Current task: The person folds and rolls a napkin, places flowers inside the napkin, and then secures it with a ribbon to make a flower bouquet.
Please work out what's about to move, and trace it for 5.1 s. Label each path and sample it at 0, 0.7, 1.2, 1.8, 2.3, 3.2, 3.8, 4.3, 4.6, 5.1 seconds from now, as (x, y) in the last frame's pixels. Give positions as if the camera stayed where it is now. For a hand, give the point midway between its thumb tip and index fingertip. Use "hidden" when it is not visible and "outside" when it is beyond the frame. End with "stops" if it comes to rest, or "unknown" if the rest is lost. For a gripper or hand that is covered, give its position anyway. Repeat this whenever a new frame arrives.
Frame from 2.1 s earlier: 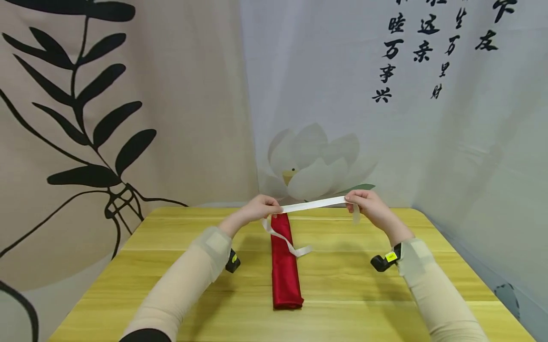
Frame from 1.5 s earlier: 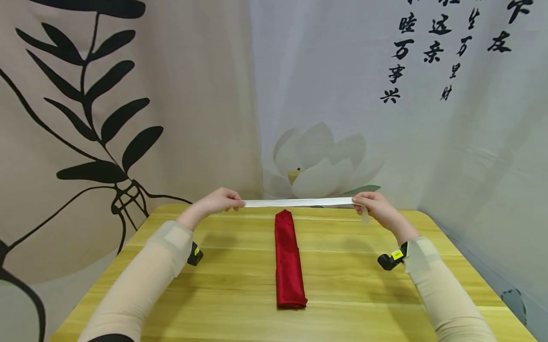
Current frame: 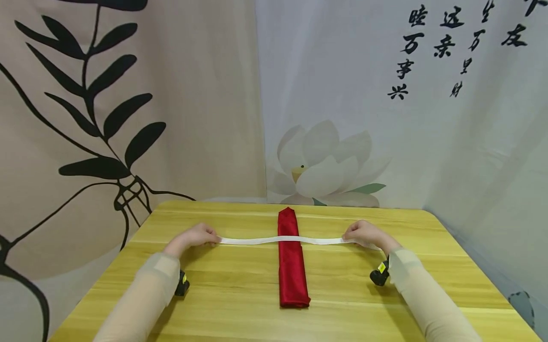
white ribbon: (287, 238) (285, 238) (283, 224) (282, 213) (280, 214) (279, 206) stops
left hand: (213, 242) (215, 240) (216, 224) (219, 210) (219, 213) (225, 207) stops
right hand: (341, 240) (341, 240) (338, 223) (338, 215) (333, 215) (334, 208) (332, 208) stops

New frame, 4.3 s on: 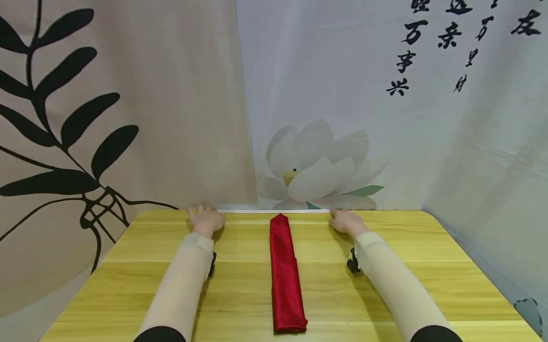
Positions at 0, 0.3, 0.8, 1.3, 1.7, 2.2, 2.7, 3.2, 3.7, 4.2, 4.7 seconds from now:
white ribbon: (271, 211) (270, 211) (271, 213) (271, 213) (271, 212) (269, 213) (267, 217) (266, 221) stops
left hand: (214, 214) (213, 214) (213, 217) (213, 218) (214, 213) (213, 215) (208, 220) (204, 224) (198, 227) (195, 228) (193, 229)
right hand: (325, 214) (325, 214) (326, 217) (326, 217) (325, 215) (326, 217) (327, 220) (329, 225) (333, 222) (346, 220) (352, 224)

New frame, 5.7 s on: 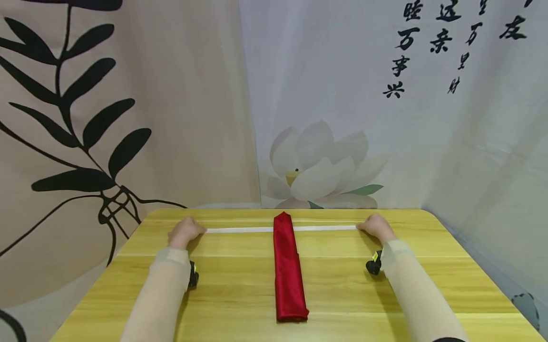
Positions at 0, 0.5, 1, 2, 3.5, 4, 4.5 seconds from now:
white ribbon: (270, 229) (270, 235) (269, 241) (270, 250) stops
left hand: (197, 233) (193, 238) (191, 245) (189, 252) (217, 223) (259, 229) (272, 233)
right hand: (357, 228) (359, 232) (362, 238) (368, 247) (339, 215) (305, 221) (294, 231)

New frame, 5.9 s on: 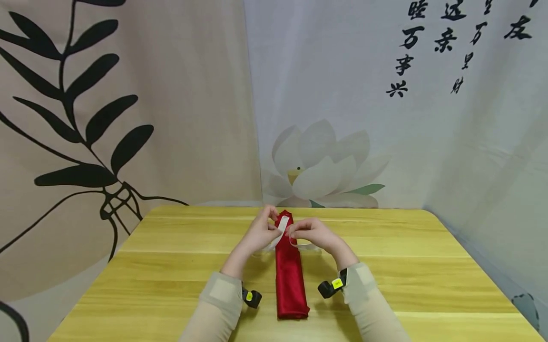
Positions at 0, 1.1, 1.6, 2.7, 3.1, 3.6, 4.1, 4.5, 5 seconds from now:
white ribbon: (281, 231) (292, 226) (292, 228) (284, 229) (283, 237) (288, 241) stops
left hand: (274, 224) (286, 230) (284, 226) (269, 215) (263, 216) (254, 222) (236, 232) (226, 240) (218, 240)
right hand: (284, 234) (287, 220) (284, 221) (306, 211) (314, 222) (324, 233) (330, 237) (336, 242) (342, 239)

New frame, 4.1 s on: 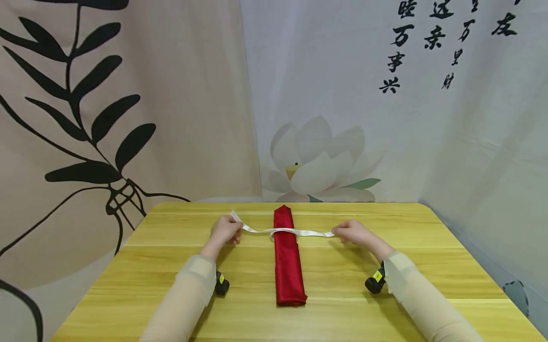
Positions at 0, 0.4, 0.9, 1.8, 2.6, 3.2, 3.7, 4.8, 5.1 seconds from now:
left hand: (236, 226) (227, 234) (219, 235) (262, 222) (272, 239) (276, 236) stops
right hand: (327, 230) (332, 234) (339, 232) (296, 223) (290, 237) (288, 237) (288, 237) (288, 233) (287, 233)

